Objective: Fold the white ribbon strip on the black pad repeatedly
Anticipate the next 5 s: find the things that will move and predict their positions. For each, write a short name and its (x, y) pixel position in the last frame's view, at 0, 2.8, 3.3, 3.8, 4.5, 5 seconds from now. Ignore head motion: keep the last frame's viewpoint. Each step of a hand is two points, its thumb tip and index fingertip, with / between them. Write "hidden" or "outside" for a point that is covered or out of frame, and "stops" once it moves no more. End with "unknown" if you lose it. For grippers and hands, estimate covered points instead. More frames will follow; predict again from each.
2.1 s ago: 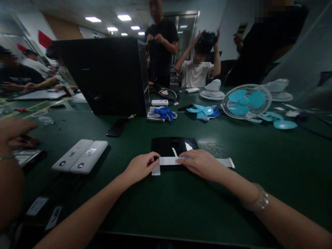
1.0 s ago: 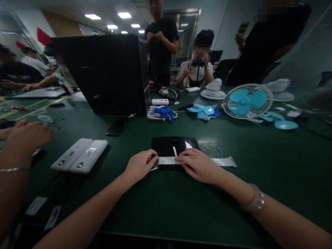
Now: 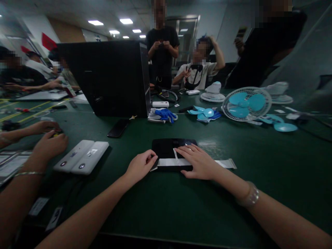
white ribbon strip: (189, 163) (263, 143) (188, 151) (190, 159) (194, 174) (194, 179)
glossy black pad: (176, 154) (289, 149) (289, 149) (289, 149) (289, 149) (277, 148)
left hand: (157, 157)/(156, 159) (155, 158)/(155, 158) (150, 146)/(158, 151) (158, 158)/(160, 164) (163, 174)/(163, 175) (163, 177)/(161, 181)
right hand: (182, 172)/(175, 149) (251, 138)/(252, 136) (195, 157)/(185, 149) (198, 166)/(187, 157) (260, 139)/(277, 141) (251, 140)/(267, 141)

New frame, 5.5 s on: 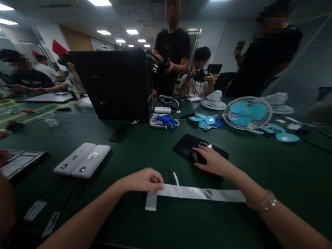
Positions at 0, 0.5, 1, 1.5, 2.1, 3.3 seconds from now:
white ribbon strip: (196, 193) (196, 193) (196, 192) (190, 173) (188, 169) (187, 169)
glossy black pad: (200, 154) (180, 163) (178, 162) (174, 160) stops
left hand: (164, 188)/(164, 190) (164, 185)/(163, 187) (164, 183)/(164, 186) (162, 171)/(163, 173) (160, 169)/(160, 165) (158, 162)/(155, 164)
right hand: (196, 164)/(193, 147) (188, 181)/(178, 156) (189, 181)/(183, 153) (188, 180)/(177, 163) (186, 172)/(175, 168) (185, 178)/(176, 153)

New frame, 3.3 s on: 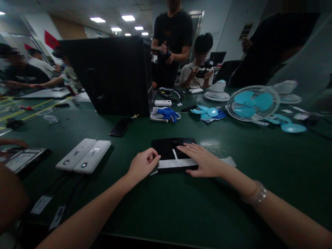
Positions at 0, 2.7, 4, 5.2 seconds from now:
white ribbon strip: (190, 163) (285, 151) (195, 173) (197, 177)
glossy black pad: (176, 154) (302, 151) (302, 151) (299, 150)
left hand: (159, 156)/(157, 159) (160, 158)/(157, 160) (164, 168)/(167, 166) (166, 172)/(168, 171)
right hand: (187, 172)/(178, 147) (278, 145)/(290, 145) unknown

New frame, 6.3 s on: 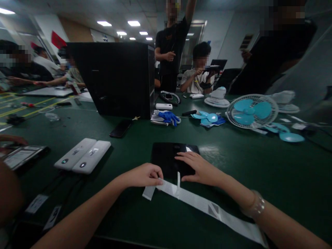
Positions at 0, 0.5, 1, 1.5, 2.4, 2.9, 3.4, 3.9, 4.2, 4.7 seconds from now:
white ribbon strip: (198, 202) (190, 168) stops
left hand: (163, 184)/(162, 183) (162, 164)/(162, 164) (160, 165)/(161, 163) (160, 167)/(160, 165) (160, 167)/(158, 168) (161, 175)/(156, 169) (160, 166)/(157, 166) (159, 165)/(157, 167) (155, 156)/(155, 160) (154, 153)/(151, 161)
right hand: (184, 180)/(175, 158) (190, 178)/(178, 162) (187, 173)/(176, 166) (185, 178)/(174, 169) (183, 180)/(174, 171) (184, 181)/(175, 171) (184, 180)/(175, 172) (184, 180)/(174, 170) (185, 180)/(176, 156) (184, 181)/(175, 162)

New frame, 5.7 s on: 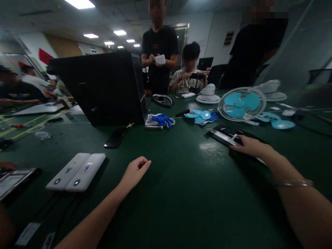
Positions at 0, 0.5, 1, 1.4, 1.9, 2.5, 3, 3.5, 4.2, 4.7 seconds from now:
white ribbon strip: (235, 143) (270, 147) (234, 149) (198, 152) (193, 178) (194, 183) (195, 186) (195, 188) (195, 209) (185, 172)
glossy black pad: (237, 140) (280, 143) (278, 143) (278, 143) (278, 143) (277, 143) (240, 140) (222, 142) (170, 165) (170, 164)
left hand: (150, 161)/(148, 167) (150, 162)/(149, 168) (151, 162)/(149, 168) (146, 154)/(154, 158) (160, 177)/(162, 178) (162, 181)/(161, 185) (162, 183)/(162, 185) (162, 185)/(161, 187) (162, 192)/(161, 191) (160, 173)/(159, 175)
right hand: (231, 144)/(238, 137) (261, 140)/(276, 143) unknown

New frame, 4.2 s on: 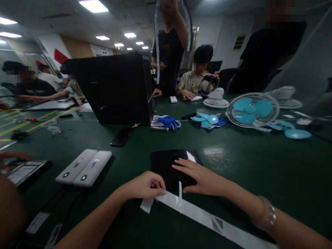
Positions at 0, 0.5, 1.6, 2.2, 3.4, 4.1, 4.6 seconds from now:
white ribbon strip: (200, 215) (191, 176) (191, 177) (191, 177) (189, 177) (203, 167) (237, 152)
glossy black pad: (176, 168) (175, 167) (175, 167) (175, 167) (174, 167) (192, 158) (236, 145)
left hand: (166, 194)/(165, 194) (165, 175)/(164, 177) (164, 175)/(161, 175) (163, 175)/(163, 175) (151, 163)/(149, 169) (152, 164)/(149, 172) (153, 166)/(150, 173)
right hand: (186, 193)/(174, 165) (191, 188)/(176, 175) (185, 191)/(175, 180) (186, 192)/(173, 184) (187, 189)/(175, 164) (200, 174)/(193, 152) (233, 151)/(237, 142)

